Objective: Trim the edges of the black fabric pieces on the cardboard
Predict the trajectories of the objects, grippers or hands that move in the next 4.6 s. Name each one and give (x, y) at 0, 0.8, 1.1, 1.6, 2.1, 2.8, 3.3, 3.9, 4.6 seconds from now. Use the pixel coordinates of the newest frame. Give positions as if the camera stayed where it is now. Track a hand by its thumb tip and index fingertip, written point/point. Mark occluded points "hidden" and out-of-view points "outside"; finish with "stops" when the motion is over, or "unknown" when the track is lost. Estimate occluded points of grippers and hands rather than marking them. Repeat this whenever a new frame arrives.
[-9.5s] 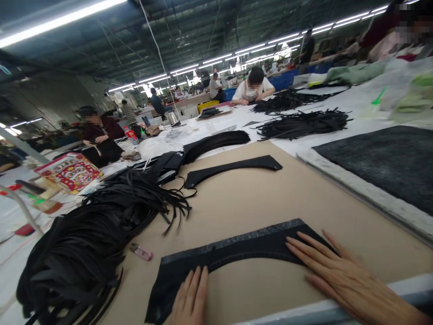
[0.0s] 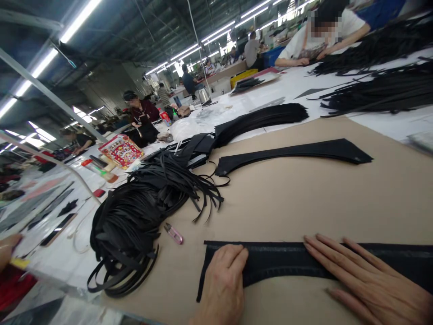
curved black fabric piece: (281, 260) (281, 260) (290, 260) (300, 254) (296, 254) (302, 255) (300, 257) (305, 260) (276, 266)
left hand: (235, 267)/(248, 251) (200, 244)/(209, 235) (211, 239)/(213, 232) (208, 241)/(214, 243) (212, 246)/(216, 248) (213, 251)/(219, 256) (209, 259)/(218, 258) (189, 258)/(206, 248) (219, 267)/(238, 253)
right hand: (326, 288)/(308, 251) (329, 286)/(310, 247) (329, 280)/(308, 243) (237, 247)/(236, 244) (234, 249)/(232, 245) (236, 252)/(233, 254) (239, 258)/(239, 262) (238, 262)/(241, 264) (267, 257)/(275, 262)

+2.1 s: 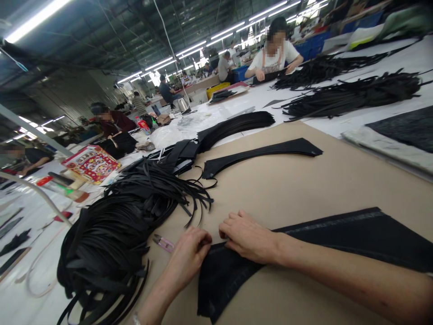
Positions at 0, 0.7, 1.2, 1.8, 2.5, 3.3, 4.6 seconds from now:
curved black fabric piece: (281, 235) (285, 235) (284, 237) (288, 239) (267, 250) (272, 253) (301, 243)
left hand: (207, 245)/(212, 246) (209, 250)/(215, 254) (206, 259)/(215, 255) (185, 263)/(202, 249) (217, 265)/(233, 246) (238, 261)/(251, 240) (253, 259)/(267, 239)
right hand: (229, 244)/(226, 240) (230, 246)/(228, 248) (234, 251)/(234, 255) (233, 255)/(236, 257) (258, 244)/(265, 246) (267, 248)/(273, 249) (303, 238)/(308, 238)

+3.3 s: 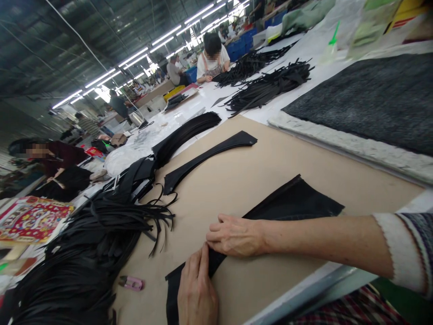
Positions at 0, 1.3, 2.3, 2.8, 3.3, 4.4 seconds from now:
curved black fabric piece: (220, 253) (237, 236) (245, 233) (255, 220) (247, 228) (268, 213)
left hand: (197, 272)/(205, 245) (210, 264)/(218, 239) (235, 241)/(235, 220) (237, 243)/(248, 218) (248, 231)/(256, 210) (258, 224)/(264, 207)
right hand: (219, 249)/(223, 247) (244, 227)/(248, 226) (247, 227)/(254, 226) (267, 210)/(272, 209) (269, 212)/(269, 210) (289, 196)/(287, 195)

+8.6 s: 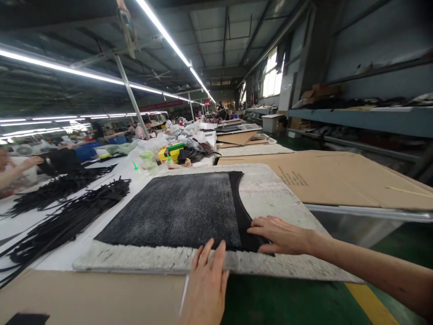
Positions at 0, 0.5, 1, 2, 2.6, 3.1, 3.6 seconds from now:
curved black fabric piece: (239, 206) (238, 206) (236, 203) hidden hidden (266, 150) outside
left hand: (212, 270)/(219, 246) (230, 248)/(237, 230) (236, 245)/(242, 241) (253, 248)/(252, 239) (255, 239)/(251, 230) (219, 245)/(220, 237) unknown
right hand: (263, 249)/(249, 235) (261, 221)/(262, 223) (266, 205)/(263, 208) unknown

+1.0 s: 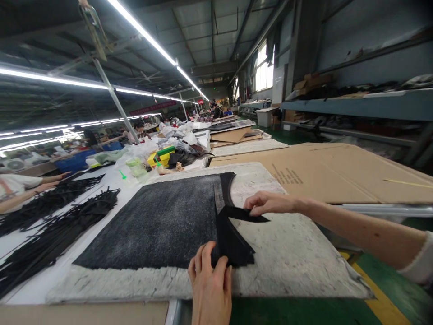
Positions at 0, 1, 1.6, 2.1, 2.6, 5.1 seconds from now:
curved black fabric piece: (227, 210) hidden hidden (252, 152) outside hidden
left hand: (219, 267)/(227, 261) (242, 266)/(240, 255) (243, 254)/(239, 244) (193, 278)/(197, 263) unknown

